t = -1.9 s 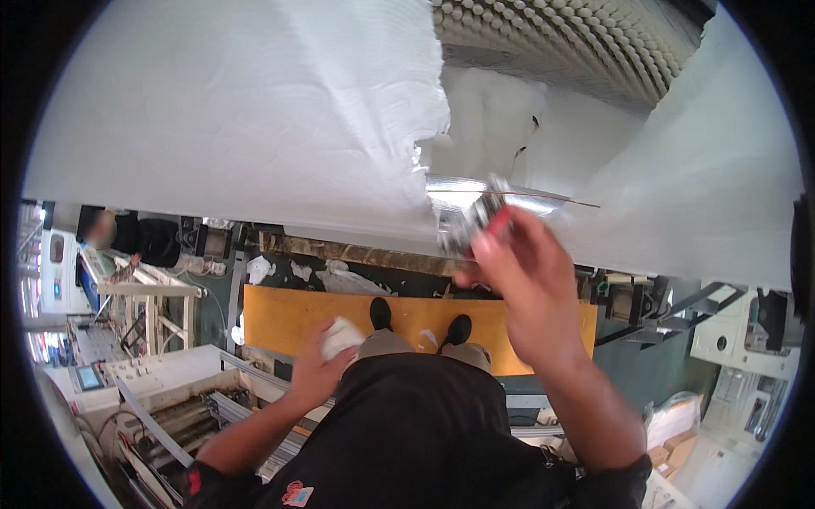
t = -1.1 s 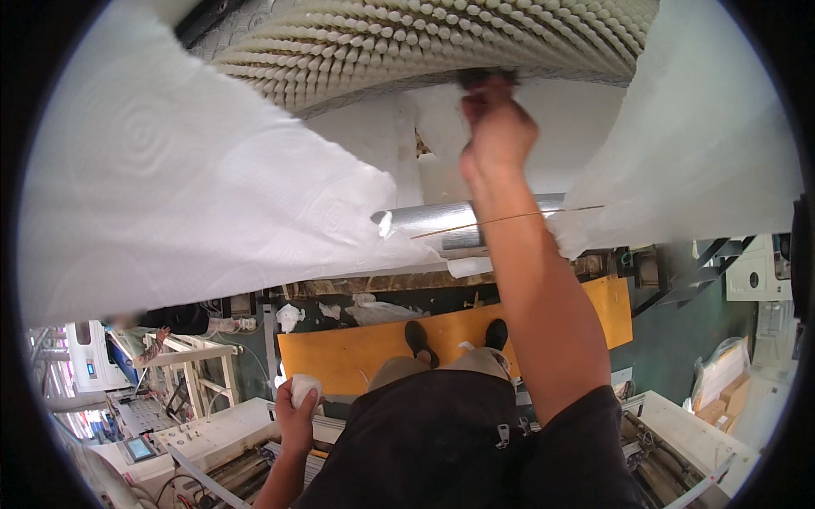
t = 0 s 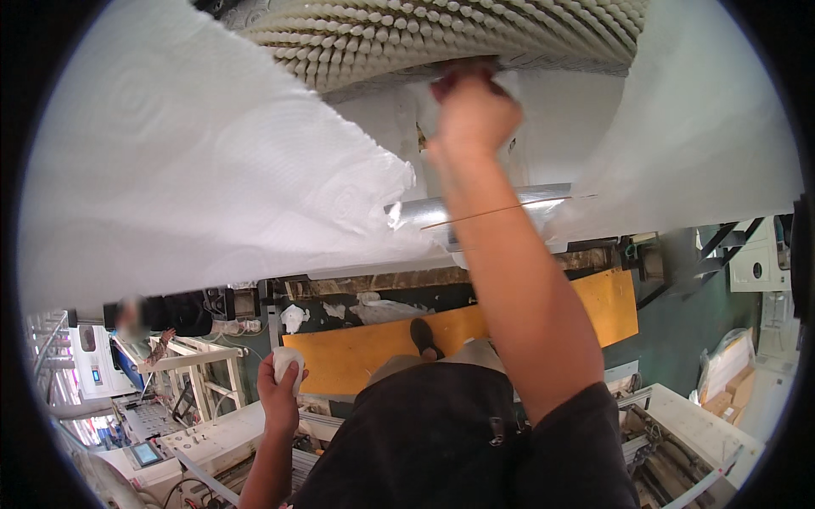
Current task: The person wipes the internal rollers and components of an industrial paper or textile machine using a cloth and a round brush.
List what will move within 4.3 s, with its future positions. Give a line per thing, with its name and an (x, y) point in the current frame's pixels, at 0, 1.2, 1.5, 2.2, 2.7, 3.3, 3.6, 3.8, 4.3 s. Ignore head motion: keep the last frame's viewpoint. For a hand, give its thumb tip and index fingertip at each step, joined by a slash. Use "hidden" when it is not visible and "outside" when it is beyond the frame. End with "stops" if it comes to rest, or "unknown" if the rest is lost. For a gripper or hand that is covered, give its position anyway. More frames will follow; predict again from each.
round wire brush with red hub: (463, 80) (597, 349) (615, 367) (608, 353) (607, 349) (603, 357) (605, 356) stops
wadded white cloth: (288, 365) (333, 394) (362, 423) (372, 409) (365, 397) (365, 418) (368, 409) (374, 410) (371, 417)
left hand: (293, 363)/(285, 352) (343, 389)/(331, 385) (369, 422)/(355, 419) (382, 409)/(364, 405) (376, 399)/(354, 391) (373, 420)/(354, 413) (378, 411)/(358, 404) (382, 411)/(362, 404) (380, 419)/(360, 412)
right hand: (470, 57)/(454, 69) (592, 364)/(605, 349) (606, 374)/(619, 367) (598, 359)/(609, 351) stops

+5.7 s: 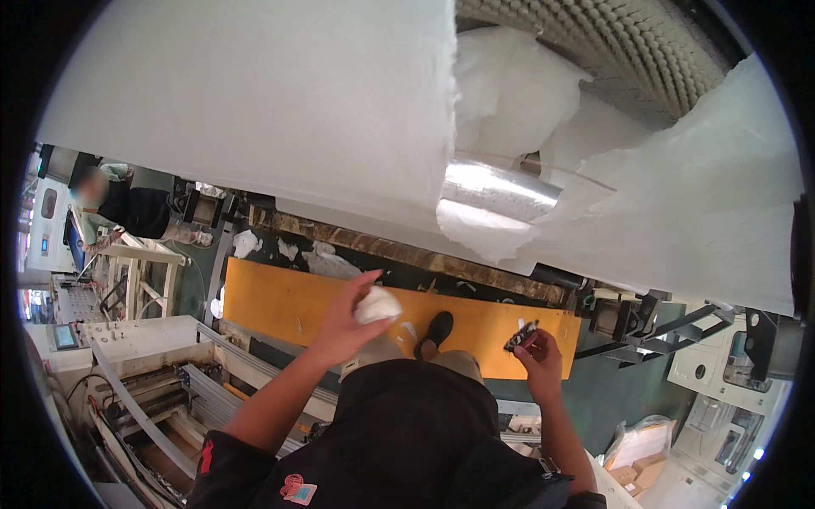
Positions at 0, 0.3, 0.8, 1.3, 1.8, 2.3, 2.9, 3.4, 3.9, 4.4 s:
round wire brush with red hub: (522, 336) (564, 318) (529, 324) (601, 349) (590, 342) (583, 350) (579, 346) (583, 340) stops
wadded white cloth: (377, 307) (490, 342) (499, 385) (561, 393) (554, 388) (550, 397) (547, 393) stops
torn piece of white tissue paper: (512, 89) (512, 89) (512, 89) (512, 89) (529, 66) (556, 93) hidden hidden hidden hidden
left hand: (386, 326)/(374, 277) (492, 361)/(489, 299) (505, 385)/(500, 342) (439, 308)/(426, 290) (519, 73)/(456, 58) (549, 63)/(510, 26) (523, 65)/(479, 37) (572, 66)/(512, 32) (518, 29)/(508, 15) (532, 35)/(512, 15)
right hand: (520, 351)/(533, 332) (586, 339)/(556, 311) (555, 340)/(522, 320) (613, 362)/(596, 344) (605, 358)/(585, 342) (598, 360)/(575, 347) (593, 358)/(572, 342) (597, 354)/(575, 341) stops

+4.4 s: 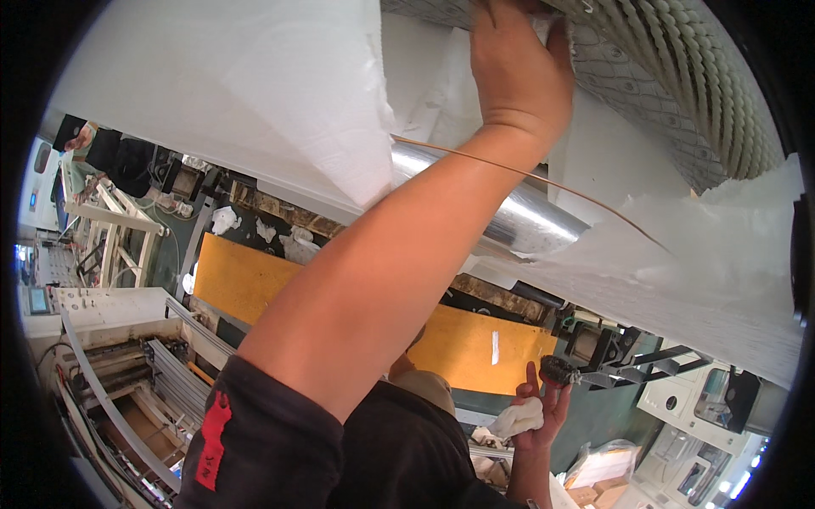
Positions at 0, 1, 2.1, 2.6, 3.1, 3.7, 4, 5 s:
left hand: (559, 25)/outside (551, 21)/(546, 1) (546, 26)/(525, 18) (535, 47)/(517, 21) (529, 54)/(525, 45) (533, 66)/(500, 55) (506, 81)/(486, 82) (531, 95)/(517, 72)

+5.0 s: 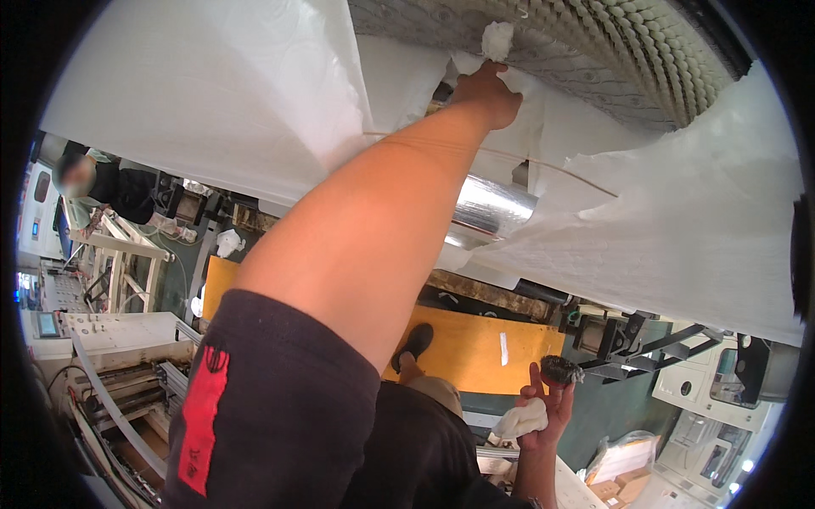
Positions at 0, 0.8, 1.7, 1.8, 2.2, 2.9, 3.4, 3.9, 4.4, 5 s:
round wire brush with red hub: (560, 372) (573, 351) (577, 375) (559, 379) (556, 380) (547, 376) (544, 375) (540, 375) stops
wadded white cloth: (522, 420) (533, 410) (470, 80) (471, 47) (479, 40) (490, 49) (470, 52) (484, 42) (479, 49) (469, 57)
left hand: (506, 98)/(493, 78) (311, 360)/(315, 342) (487, 97)/(448, 84) (487, 63)/(438, 47) (500, 51)/(453, 31) (510, 59)/(460, 39) (493, 67)/(448, 58) (520, 49)/(463, 22) (508, 61)/(464, 47) (497, 69)/(457, 62)
right hand: (576, 385)/(555, 367) (593, 370)/(572, 347) (574, 408)/(594, 364) (562, 410)/(581, 367) (557, 413)/(575, 362) (550, 407)/(564, 360) (546, 407)/(562, 358) (545, 407)/(558, 357) (542, 404)/(556, 356) (540, 403)/(549, 359)

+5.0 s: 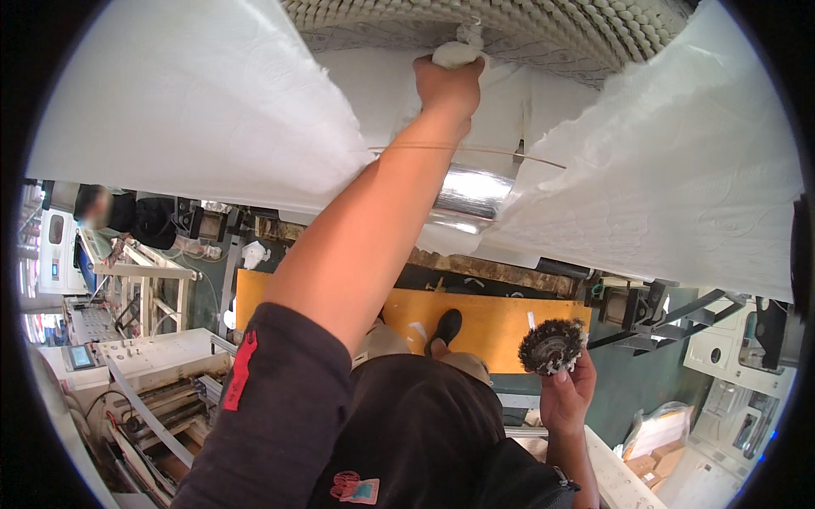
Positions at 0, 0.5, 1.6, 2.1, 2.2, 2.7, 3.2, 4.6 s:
round wire brush with red hub: (551, 347) (549, 345) (480, 228) (470, 62) (500, 56) (482, 49) (486, 50) (479, 46)
wadded white cloth: (456, 53) (463, 28) (359, 304) (255, 313) (249, 308) (245, 289) (243, 283) (240, 270)
left hand: (484, 62)/(446, 59) (472, 42)/(465, 33) (347, 319)/(346, 281) (250, 322)/(250, 298) (243, 317)/(243, 294) (239, 296)/(242, 276) (236, 290)/(238, 270) (234, 279)/(238, 258)
right hand: (558, 373)/(565, 331) (554, 374)/(561, 329) (491, 240)/(482, 216) (475, 49)/(481, 77) (480, 42)/(489, 69) (451, 39)/(493, 59) (463, 37)/(508, 62) (454, 43)/(492, 72)

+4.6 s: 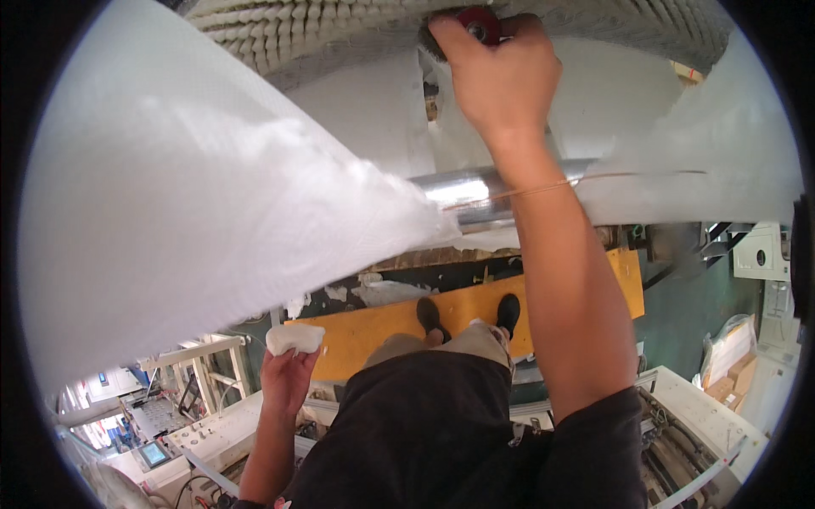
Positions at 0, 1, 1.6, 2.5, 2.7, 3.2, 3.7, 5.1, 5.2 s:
round wire brush with red hub: (466, 29) (446, 39) (443, 46) (469, 59) (439, 68) (472, 53) (422, 58) (425, 32) (446, 23)
wadded white cloth: (294, 338) (292, 340) (292, 337) (298, 328) (294, 323) (295, 328) (294, 321) stops
right hand: (440, 34)/(488, 53) (423, 36)/(478, 46) (433, 42)/(478, 54) (482, 47)/(471, 59) (470, 46)/(457, 58) (485, 46)/(474, 58) (447, 52)/(446, 57) (455, 32)/(425, 37) (478, 23)/(438, 30)

